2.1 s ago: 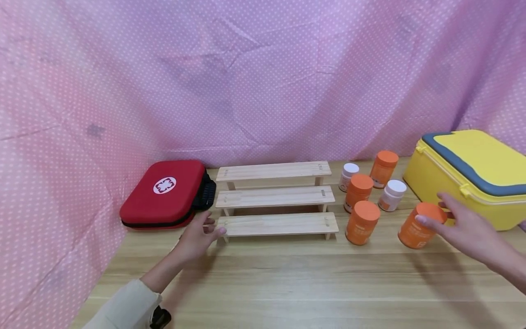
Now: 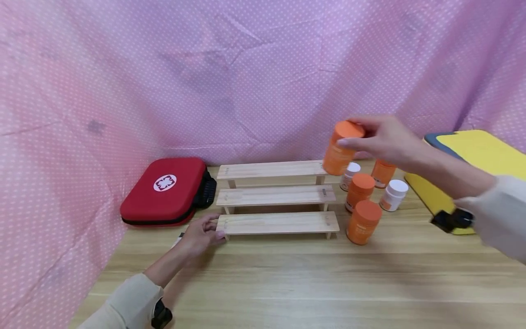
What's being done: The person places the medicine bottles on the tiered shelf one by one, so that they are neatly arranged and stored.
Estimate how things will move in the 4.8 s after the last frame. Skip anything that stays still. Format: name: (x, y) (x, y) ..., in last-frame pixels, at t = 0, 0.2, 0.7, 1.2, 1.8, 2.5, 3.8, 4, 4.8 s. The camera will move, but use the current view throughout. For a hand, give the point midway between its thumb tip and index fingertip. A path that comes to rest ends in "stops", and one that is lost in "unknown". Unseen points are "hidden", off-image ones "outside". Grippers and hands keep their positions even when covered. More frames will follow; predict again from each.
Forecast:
orange medicine bottle: (343, 148) (301, 141) (253, 154) stops
orange medicine bottle: (363, 222) (363, 222) (363, 222) (363, 222) (363, 222) (363, 222) (362, 223) (362, 223) (366, 208)
right hand: (338, 135) (294, 130) (241, 144) (239, 146) (292, 137) (372, 187) (366, 212) (366, 212) (374, 195)

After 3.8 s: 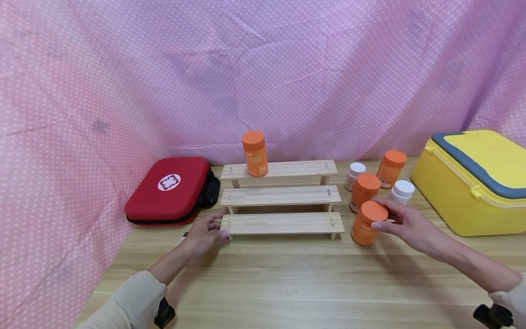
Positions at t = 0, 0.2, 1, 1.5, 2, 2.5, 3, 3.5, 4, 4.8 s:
orange medicine bottle: (368, 224) (368, 224) (373, 209) (351, 170) (311, 147) (296, 150) stops
right hand: (371, 213) (372, 213) (380, 196) (355, 158) (310, 134) (291, 139) (292, 137) (329, 135) (382, 158) (410, 167)

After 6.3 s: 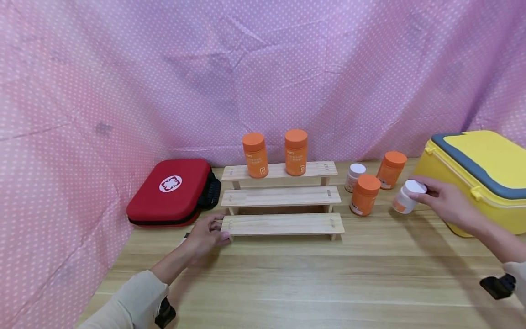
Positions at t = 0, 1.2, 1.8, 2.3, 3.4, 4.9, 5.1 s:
small white bottle: (408, 196) (349, 192) (279, 183) (259, 188) stops
right hand: (411, 189) (347, 184) (273, 179) (251, 183) (268, 183) (367, 184) (367, 184)

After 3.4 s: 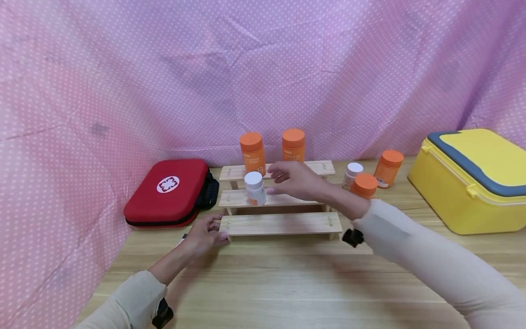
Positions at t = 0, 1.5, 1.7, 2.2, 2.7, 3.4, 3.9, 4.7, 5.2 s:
orange medicine bottle: (364, 186) (362, 195) (362, 195) (362, 194) (375, 185) (355, 174) (309, 175) (298, 181) (297, 182)
right hand: (265, 183) (364, 183) (364, 183) (365, 183) (380, 173) (361, 162) (307, 164) (294, 171) (292, 171)

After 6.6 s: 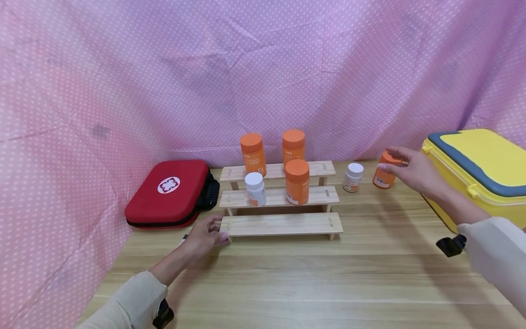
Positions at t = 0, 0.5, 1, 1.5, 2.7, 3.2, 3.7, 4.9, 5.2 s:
orange medicine bottle: (386, 171) (386, 171) (387, 170) (392, 175) (373, 209) (306, 214) (265, 215) stops
right hand: (383, 157) (387, 145) (390, 154) (392, 163) (373, 197) (301, 204) (252, 207) (273, 204) (322, 210)

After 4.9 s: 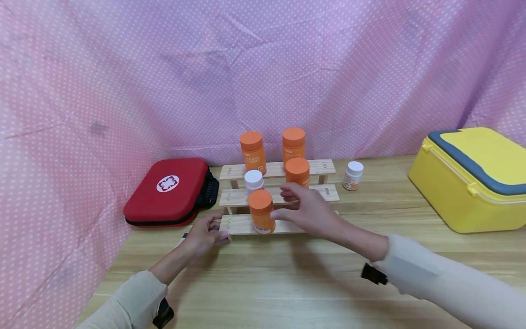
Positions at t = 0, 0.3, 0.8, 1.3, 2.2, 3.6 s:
small white bottle: (353, 175) (353, 175) (353, 175) (353, 175) (353, 176) (385, 205)
right hand: (273, 203) (322, 209) (369, 197) (372, 166) (351, 169) (382, 196)

